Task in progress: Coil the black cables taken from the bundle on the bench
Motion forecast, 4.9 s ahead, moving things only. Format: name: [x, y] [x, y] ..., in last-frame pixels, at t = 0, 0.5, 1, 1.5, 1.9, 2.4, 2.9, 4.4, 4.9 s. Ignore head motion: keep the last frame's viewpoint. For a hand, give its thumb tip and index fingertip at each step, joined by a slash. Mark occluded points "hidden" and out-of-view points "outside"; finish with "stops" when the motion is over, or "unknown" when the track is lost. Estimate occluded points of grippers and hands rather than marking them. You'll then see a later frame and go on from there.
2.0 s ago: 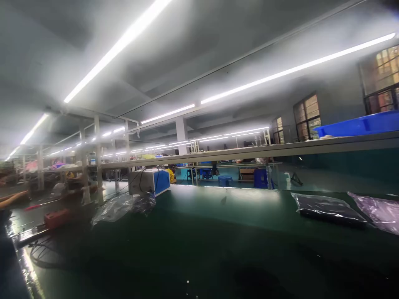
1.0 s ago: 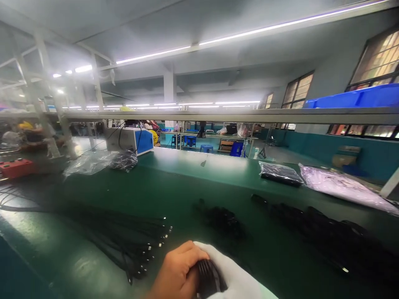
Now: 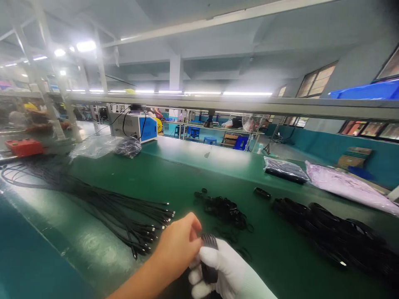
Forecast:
black cable: [209, 257] [213, 256] [211, 260] [248, 236] [254, 233] [244, 242] [234, 247] [241, 250] [225, 251]
small black band: hidden hidden hidden hidden hidden hidden hidden [217, 247] [216, 233]
left hand: [195, 243]/[198, 237] [192, 239]/[195, 240] [194, 251]/[199, 252] [200, 225]/[202, 226] [213, 224]/[215, 225] [201, 218]/[202, 222] [219, 265]/[225, 267] [217, 257]/[209, 253] [202, 272]/[219, 233]
right hand: [201, 248]/[195, 251] [209, 244]/[197, 246] [204, 278]/[198, 272] [237, 227]/[230, 226] [245, 219]/[240, 218] [241, 229]/[228, 228] [230, 234]/[219, 238] [232, 258]/[225, 256] [219, 272]/[208, 230]

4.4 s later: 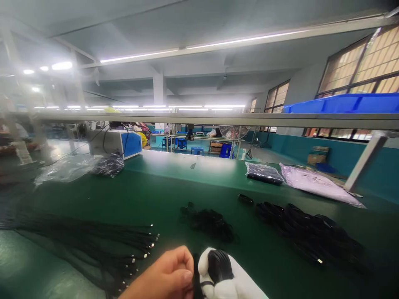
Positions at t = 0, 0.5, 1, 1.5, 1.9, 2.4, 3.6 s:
black cable: [219, 268] [207, 271] [194, 282] [212, 276] [203, 275] [195, 267] hidden
small black band: [196, 270] [197, 252] [194, 260] [191, 270] hidden hidden hidden
left hand: [196, 282]/[189, 278] outside/[200, 251] outside/[194, 297] [192, 252]/[192, 254] [191, 267]/[210, 258] [192, 243]/[197, 239] [183, 263]/[193, 241]
right hand: [208, 280]/[205, 279] [201, 298]/[190, 250] outside/[183, 258] outside/[199, 266] [208, 272]/[190, 262] [192, 276]/[188, 253] unknown

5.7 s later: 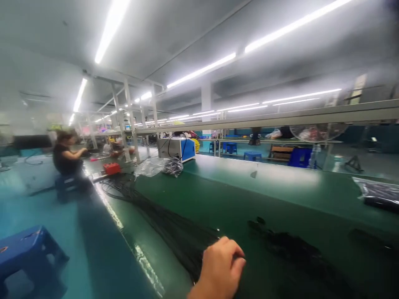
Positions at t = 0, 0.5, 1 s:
black cable: hidden [171, 214] [243, 256]
left hand: [236, 257]/[239, 255] [173, 219]/[171, 215] [199, 195]/[204, 192]

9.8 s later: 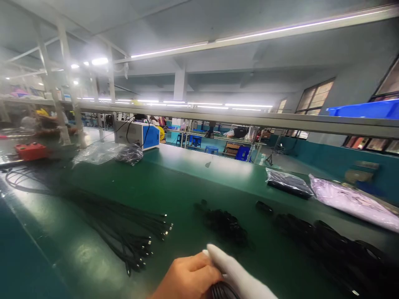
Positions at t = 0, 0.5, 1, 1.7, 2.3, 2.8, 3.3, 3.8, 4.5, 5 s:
black cable: [221, 292] [215, 284] [214, 287] [215, 282] [250, 252] [227, 249] [230, 253] [233, 258] [211, 270] [242, 279]
small black band: hidden hidden hidden hidden [208, 264] [207, 252] [211, 253] [214, 255] [209, 290] [214, 265]
left hand: [211, 281]/[228, 287] [203, 270]/[218, 277] [202, 272]/[206, 257] [198, 260]/[203, 256] [201, 269]/[208, 265] [212, 252]/[202, 252] unknown

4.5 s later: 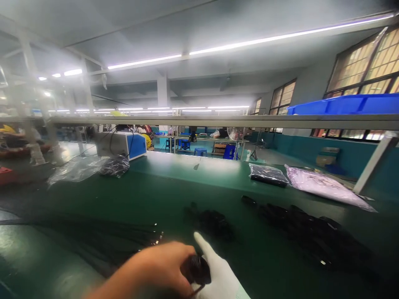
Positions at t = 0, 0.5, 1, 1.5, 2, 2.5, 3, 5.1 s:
black cable: [198, 271] [219, 270] [204, 265] [194, 270] [194, 261] [192, 265] [192, 264] hidden
small black band: [197, 290] [197, 264] hidden hidden hidden hidden hidden hidden
left hand: [188, 296]/[199, 276] [193, 258]/[196, 259] [194, 249]/[210, 243] [197, 249]/[200, 244] [197, 266]/[192, 266] [180, 258]/[188, 249] [181, 252]/[191, 250] [185, 258]/[189, 251]
right hand: [193, 289]/[191, 241] outside/[204, 258] [215, 244]/[191, 252] [194, 257]/[186, 248] [192, 284]/[185, 254] [192, 281]/[188, 259] [191, 285]/[182, 253] unknown

